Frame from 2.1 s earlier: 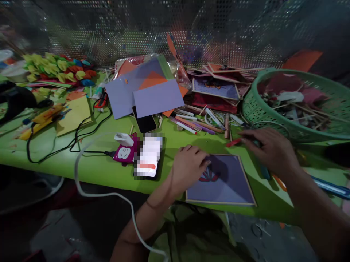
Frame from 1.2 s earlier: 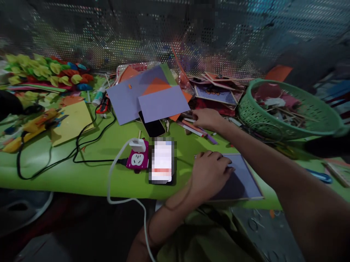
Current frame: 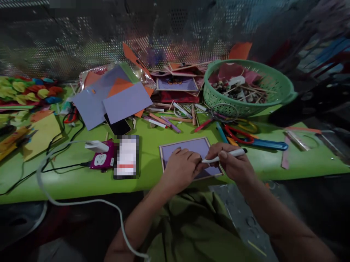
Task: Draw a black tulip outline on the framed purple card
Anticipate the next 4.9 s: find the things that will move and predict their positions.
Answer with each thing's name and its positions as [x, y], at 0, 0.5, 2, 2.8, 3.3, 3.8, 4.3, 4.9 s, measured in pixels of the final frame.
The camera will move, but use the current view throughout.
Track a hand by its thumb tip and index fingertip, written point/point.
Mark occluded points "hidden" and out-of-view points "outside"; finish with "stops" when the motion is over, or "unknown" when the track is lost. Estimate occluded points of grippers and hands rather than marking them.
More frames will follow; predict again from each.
white marker with black tip: [225, 155] [237, 163] [222, 142] [225, 151] stops
left hand: [206, 165]/[197, 164] [205, 177]/[195, 178] [170, 176]/[169, 178] stops
right hand: [218, 154]/[207, 161] [239, 148]/[240, 164] [211, 143]/[217, 144] [212, 153]/[216, 153] stops

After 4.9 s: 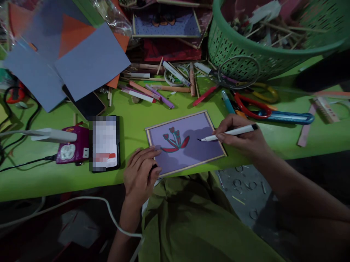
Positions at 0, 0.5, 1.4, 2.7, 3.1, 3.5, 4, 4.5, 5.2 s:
white marker with black tip: [229, 133] [230, 133] [230, 132] [232, 129] [234, 128] [235, 127] [237, 126] [233, 129] [225, 133]

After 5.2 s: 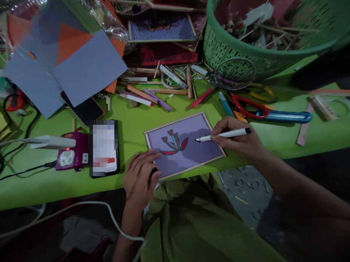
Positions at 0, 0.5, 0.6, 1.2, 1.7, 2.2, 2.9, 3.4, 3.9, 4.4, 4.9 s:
white marker with black tip: [224, 135] [226, 135] [226, 135] [237, 128] [236, 130] [226, 135] [224, 136] [224, 137] [224, 138] [227, 139] [232, 139]
right hand: [207, 139]/[214, 139] [207, 139]/[215, 139] [208, 140]/[216, 139] [219, 129]/[226, 130] [219, 131]/[224, 132] [207, 142]/[216, 138] [208, 142]/[214, 139] [208, 141]/[215, 140] [210, 142]/[215, 143] [211, 145]/[217, 144] [213, 143]/[221, 142]

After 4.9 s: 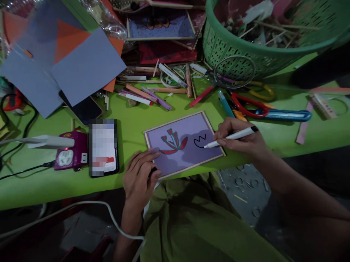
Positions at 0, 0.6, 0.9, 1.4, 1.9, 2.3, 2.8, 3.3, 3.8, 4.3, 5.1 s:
white marker with black tip: [231, 138] [238, 133] [240, 131] [239, 129] [236, 129] [236, 129] [240, 129] [235, 120] [225, 111] [223, 124] [223, 125]
framed purple card with flower drawing: [184, 145] [184, 145] [184, 145] [184, 145] [184, 145] [184, 145] [184, 145] [177, 137] [172, 131] stops
left hand: [160, 170]/[159, 170] [160, 171]/[158, 171] [159, 170]/[158, 170] [159, 169]/[158, 170] [159, 170]/[157, 170] [159, 170]/[158, 170] [159, 170]/[157, 170] [158, 159]/[157, 160] [160, 147]/[160, 151] stops
right hand: [213, 142]/[220, 141] [220, 135]/[227, 135] [220, 131]/[229, 133] [221, 129]/[227, 132] [219, 128]/[226, 131] [219, 129]/[226, 132] [220, 128]/[227, 130] [226, 120]/[220, 118] [218, 112]/[211, 112] [206, 128]/[212, 125] [204, 128]/[212, 129]

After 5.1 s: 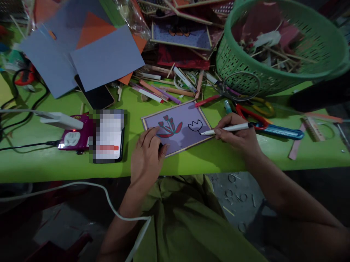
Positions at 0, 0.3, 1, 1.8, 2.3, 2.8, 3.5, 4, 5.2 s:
right hand: [210, 130]/[217, 132] [209, 129]/[216, 131] [212, 129]/[218, 133] [213, 123]/[220, 127] [211, 124]/[218, 129] [212, 124]/[219, 128] [213, 124]/[221, 130] [213, 124]/[220, 130] [211, 127]/[217, 132]

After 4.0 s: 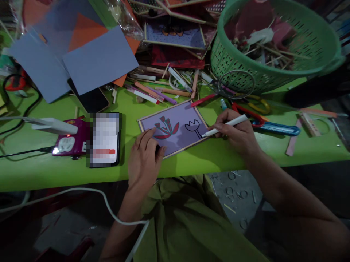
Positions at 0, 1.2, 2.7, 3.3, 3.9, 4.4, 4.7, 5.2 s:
white marker with black tip: [225, 126] [223, 129] [218, 128] [222, 126] [225, 126] [226, 122] [229, 121] [226, 124]
right hand: [210, 124]/[217, 129] [207, 127]/[214, 132] [203, 129]/[210, 132] [207, 124]/[214, 129] [209, 123]/[217, 129] [210, 120]/[218, 126] [213, 117]/[221, 126] [210, 122]/[218, 128]

